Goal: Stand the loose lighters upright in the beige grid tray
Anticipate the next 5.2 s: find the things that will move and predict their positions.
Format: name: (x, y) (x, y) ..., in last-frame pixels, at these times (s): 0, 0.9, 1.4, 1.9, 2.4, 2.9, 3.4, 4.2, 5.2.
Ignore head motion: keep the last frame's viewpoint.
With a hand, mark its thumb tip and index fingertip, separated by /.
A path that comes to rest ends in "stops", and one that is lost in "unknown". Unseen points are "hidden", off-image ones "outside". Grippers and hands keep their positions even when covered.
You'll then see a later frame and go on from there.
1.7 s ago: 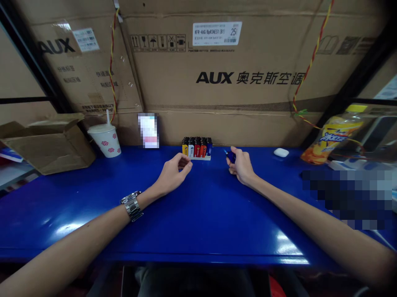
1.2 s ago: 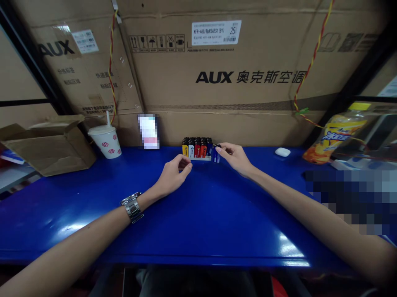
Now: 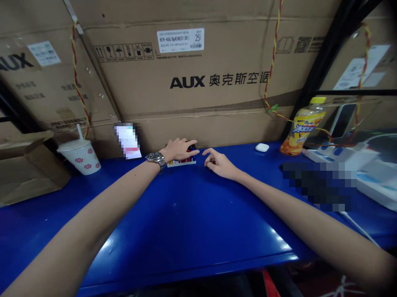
beige grid tray: (182, 163) (181, 166) (185, 166) (190, 156) (190, 164) (191, 162) (198, 160) (235, 154) (199, 161)
yellow lighter: hidden hidden hidden hidden hidden hidden hidden (168, 193) (157, 200)
left hand: (199, 151)/(196, 141) (177, 147)/(178, 158) (174, 153)/(177, 149) (184, 160)/(189, 160) (185, 163)/(188, 163) (180, 164)/(184, 167) (171, 163)/(173, 160) (159, 164)/(157, 157) (186, 188)/(191, 192)
right hand: (208, 164)/(202, 156) (206, 161)/(204, 158) (193, 168)/(193, 153) (177, 168)/(176, 150) (175, 183)/(172, 162) (178, 176)/(173, 156) (188, 169)/(185, 150) (216, 158)/(212, 148) (198, 139)/(182, 149)

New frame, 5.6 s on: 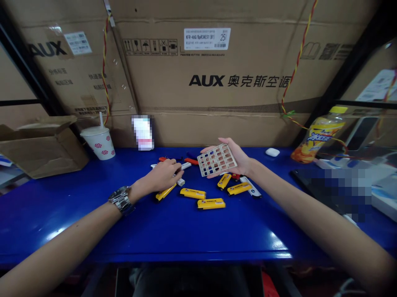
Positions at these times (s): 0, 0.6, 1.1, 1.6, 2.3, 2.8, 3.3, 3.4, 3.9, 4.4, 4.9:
beige grid tray: (216, 161) (200, 176) (203, 172) (201, 167) stops
white lighter: hidden (223, 171) (219, 166) (217, 159) (204, 165) (217, 151) (227, 150) (228, 149) (227, 151) (225, 151) (217, 149)
white lighter: hidden hidden hidden (180, 163) (175, 167) (179, 157) (178, 161) (178, 160) (176, 157) (176, 157) (173, 154)
left hand: (183, 171)/(181, 174) (195, 184)/(195, 172) (196, 179)/(193, 174) (179, 169)/(178, 170) (175, 169)/(175, 165) (177, 141)/(184, 150) (185, 145)/(185, 161) (187, 147)/(183, 161) (188, 159)/(178, 152) (187, 158)/(175, 152) (185, 155)/(174, 152)
right hand: (216, 142)/(200, 151) (212, 160)/(206, 162) (222, 170)/(215, 164) (217, 159)/(218, 159) (202, 164)/(202, 165) (215, 146)/(212, 148) (218, 143)/(226, 156) (217, 144)/(227, 157) (217, 151)/(224, 157) (214, 152)/(223, 159) (212, 140)/(211, 146)

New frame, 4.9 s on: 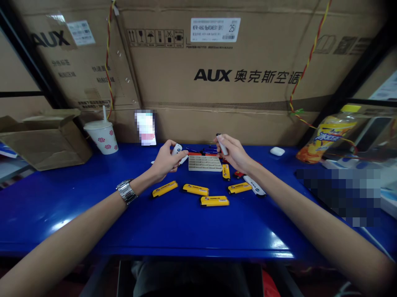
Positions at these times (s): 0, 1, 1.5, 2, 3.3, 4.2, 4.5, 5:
white lighter: (222, 146) (195, 150) stops
white lighter: (177, 150) (179, 151) (181, 155) (193, 155) stops
white lighter: (154, 162) (154, 162) (154, 162) hidden (160, 139) (180, 153) (176, 153) (174, 154)
white lighter: (183, 160) (183, 160) (183, 160) (183, 160) hidden (211, 154) (215, 150) (216, 149)
left hand: (190, 151)/(178, 149) (185, 155)/(180, 151) (188, 160)/(185, 157) (178, 156)/(175, 159) (154, 125)/(155, 134) (185, 144)/(178, 159) (179, 146)/(174, 157) (174, 146)/(172, 153)
right hand: (218, 137)/(216, 142) (188, 149)/(196, 154) (183, 149)/(186, 153) (196, 148)/(199, 148) (168, 165)/(164, 165) (207, 143)/(211, 157) (206, 149)/(211, 156) (210, 152)/(211, 144)

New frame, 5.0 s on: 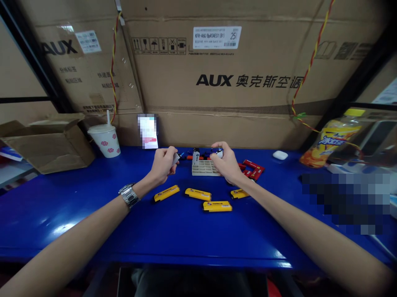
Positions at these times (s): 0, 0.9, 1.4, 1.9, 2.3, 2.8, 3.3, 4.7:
white lighter: (176, 158) (175, 155) (179, 155) (188, 162) (194, 160) (196, 163) (196, 164) hidden
white lighter: (218, 153) (210, 158) (203, 161) (196, 159) (197, 157) hidden hidden hidden
white lighter: hidden hidden hidden hidden hidden hidden (260, 192) (195, 168)
left hand: (176, 150)/(174, 157) (175, 145)/(181, 158) (185, 151)/(181, 154) (190, 158)/(188, 157) (195, 161)/(194, 157) (195, 160)/(195, 155) (193, 161)/(193, 160) (197, 155)/(195, 159)
right hand: (211, 156)/(212, 148) (202, 153)/(204, 155) (199, 151)/(198, 156) (200, 155)/(198, 152) (204, 156)/(202, 150) (209, 154)/(206, 149) (252, 186)/(261, 186) (195, 173)/(195, 175)

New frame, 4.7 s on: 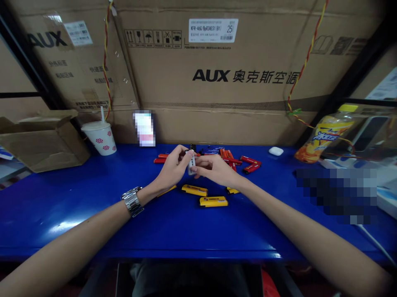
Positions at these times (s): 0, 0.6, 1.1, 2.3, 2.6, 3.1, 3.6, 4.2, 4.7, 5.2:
white lighter: (192, 164) (175, 159) (178, 153) (192, 161) stops
yellow lighter: (167, 190) (167, 190) (167, 190) (167, 190) (167, 190) (167, 190) (167, 190) (165, 188) (172, 179) (179, 164)
left hand: (193, 151)/(191, 155) (184, 142)/(175, 155) (190, 153)/(179, 157) (193, 159)/(193, 154) (192, 158)/(188, 154) (187, 160)/(187, 160) (181, 169)/(171, 172) (175, 190)/(169, 184) (179, 179)/(173, 176) (186, 166)/(182, 163)
right hand: (192, 169)/(192, 171) (199, 165)/(197, 168) (198, 168)/(195, 169) (203, 169)/(201, 173) (200, 176)/(201, 178) (207, 166)/(206, 168) (206, 167)/(198, 158) (202, 169)/(196, 152) (201, 171)/(192, 155) (188, 190)/(195, 186)

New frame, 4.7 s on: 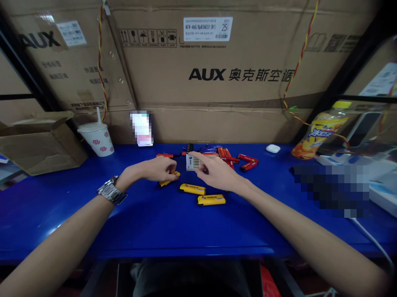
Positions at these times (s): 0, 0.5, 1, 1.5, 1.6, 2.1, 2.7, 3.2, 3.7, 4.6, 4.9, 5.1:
yellow lighter: (169, 179) (177, 163) (177, 156) (175, 153) (175, 154) (173, 152) (172, 150) (171, 150) (173, 151) (185, 161) (186, 164) (188, 165)
yellow lighter: (193, 189) (188, 188) (198, 164) (207, 152) (210, 151) (217, 156) (219, 155) (216, 156) (199, 149) (197, 150) stops
left hand: (176, 178)/(170, 176) (183, 165)/(180, 162) (183, 159)/(180, 154) (185, 157)/(174, 157) (186, 158)/(176, 156) (182, 139)/(179, 155) (182, 152)/(174, 159) (183, 153)/(171, 159) (183, 154)/(171, 160) (189, 165)/(184, 164) (191, 166)/(188, 162) (190, 169)/(189, 163)
right hand: (199, 170)/(189, 154) (185, 189)/(192, 185) (194, 166)/(191, 161) (201, 152)/(204, 160) (203, 148)/(204, 160) (213, 141)/(220, 160) (221, 145)/(219, 153) (218, 140)/(215, 160) (199, 147)/(198, 145) (187, 158)/(188, 158) (205, 142)/(205, 147) (195, 159)/(196, 158)

